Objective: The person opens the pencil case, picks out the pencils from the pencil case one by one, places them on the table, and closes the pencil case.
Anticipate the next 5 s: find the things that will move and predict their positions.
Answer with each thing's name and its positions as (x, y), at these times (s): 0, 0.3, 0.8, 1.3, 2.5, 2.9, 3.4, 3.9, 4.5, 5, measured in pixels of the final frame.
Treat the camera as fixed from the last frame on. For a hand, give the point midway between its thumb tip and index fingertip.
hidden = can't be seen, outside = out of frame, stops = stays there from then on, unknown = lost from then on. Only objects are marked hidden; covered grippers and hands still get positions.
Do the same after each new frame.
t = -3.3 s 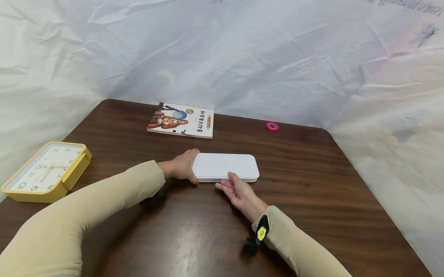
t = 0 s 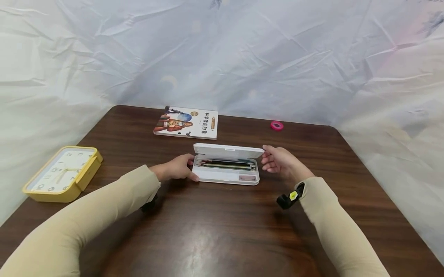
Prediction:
dark green pencil: (229, 164) (229, 164) (229, 164) (229, 164) (229, 164) (229, 164) (229, 164) (228, 164) (231, 162) (243, 155)
right hand: (265, 152) (265, 144) (263, 140) (261, 139) (264, 145) (263, 153) (254, 160) (253, 168) (254, 163) (271, 149)

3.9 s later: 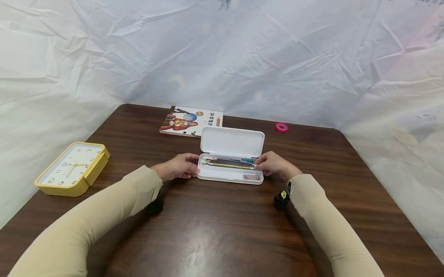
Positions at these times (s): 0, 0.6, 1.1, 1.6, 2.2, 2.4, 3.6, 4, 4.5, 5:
dark green pencil: (232, 163) (236, 161) (248, 155) (271, 152) (297, 150) (302, 151) (302, 165) (302, 167) (307, 167) (307, 167)
right hand: (257, 168) (259, 163) (275, 150) (299, 148) (327, 149) (332, 150) (323, 164) (324, 162) (321, 154) (308, 141)

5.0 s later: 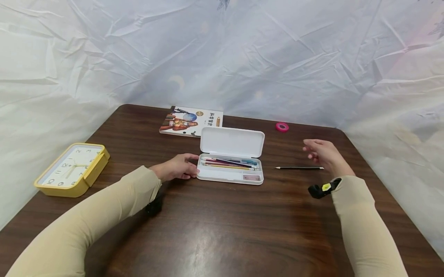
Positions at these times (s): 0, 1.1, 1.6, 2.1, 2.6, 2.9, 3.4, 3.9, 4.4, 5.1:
dark blue striped pencil: (231, 162) (231, 162) (231, 162) (231, 162) (232, 164) (232, 165) (242, 163) (261, 149) (279, 150) (296, 162)
right hand: (308, 141) (270, 151) (257, 159) (254, 164) (254, 169) (255, 170) (263, 160) (284, 147) (303, 148) (320, 159)

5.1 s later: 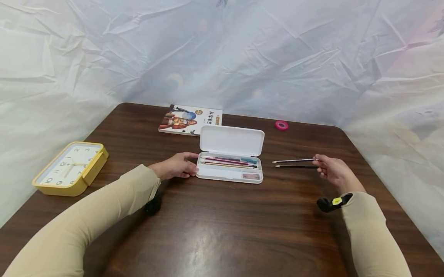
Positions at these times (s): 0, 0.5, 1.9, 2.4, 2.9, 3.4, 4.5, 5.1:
dark blue striped pencil: (296, 161) (297, 167) (300, 172) stops
right hand: (319, 158) (321, 164) (318, 164) (309, 158) (292, 151) (267, 155) (251, 167) (252, 172)

